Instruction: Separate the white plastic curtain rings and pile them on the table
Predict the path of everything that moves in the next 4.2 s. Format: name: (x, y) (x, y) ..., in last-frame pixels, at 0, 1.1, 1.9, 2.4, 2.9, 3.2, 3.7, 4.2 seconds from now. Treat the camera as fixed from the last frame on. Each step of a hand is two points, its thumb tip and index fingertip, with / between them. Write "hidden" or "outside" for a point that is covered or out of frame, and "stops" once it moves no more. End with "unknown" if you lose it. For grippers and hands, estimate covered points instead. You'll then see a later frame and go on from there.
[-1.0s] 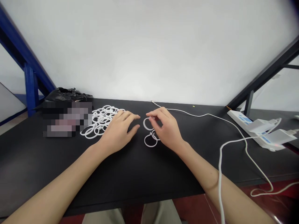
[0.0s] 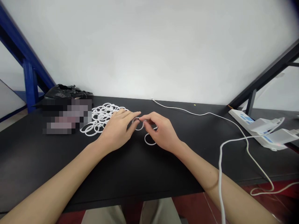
white plastic curtain ring: (139, 124) (139, 123) (127, 119) (127, 120) (127, 120) hidden hidden hidden
white plastic curtain ring: (157, 133) (157, 133) (157, 133) (156, 134) (154, 125) (150, 122) (144, 124) (144, 126)
white plastic curtain ring: (150, 139) (150, 139) (150, 139) (150, 139) (150, 134) (148, 129) (144, 130) (142, 125)
left hand: (138, 120)/(141, 114) (142, 128)/(142, 118) (128, 121)/(128, 113) (130, 123)/(130, 113) (127, 122)/(129, 113) (138, 126)/(138, 114) (142, 132)/(144, 125) (138, 126)/(138, 126)
right hand: (146, 123)/(140, 121) (147, 119)/(141, 119) (154, 120)/(154, 122) (153, 125)/(151, 125) (156, 117)/(152, 116) (155, 114)/(149, 113) (151, 116)/(145, 115) (151, 117)/(145, 116)

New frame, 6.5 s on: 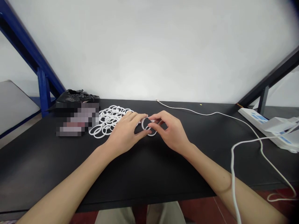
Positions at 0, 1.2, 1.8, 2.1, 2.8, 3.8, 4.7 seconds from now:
white plastic curtain ring: (151, 131) (151, 130) (145, 127) (146, 126) (145, 129) (136, 117) (134, 123)
left hand: (149, 130)/(147, 118) (118, 114)/(113, 105) (146, 129)/(147, 119) (147, 130)/(147, 119) (151, 138)/(148, 128) (140, 121)/(136, 111) (154, 143)/(157, 139)
right hand: (150, 124)/(149, 121) (158, 123)/(161, 129) (154, 129)/(153, 128) (152, 126)/(150, 125) (147, 130)/(147, 128) (151, 125)/(149, 121) (156, 127)/(156, 124)

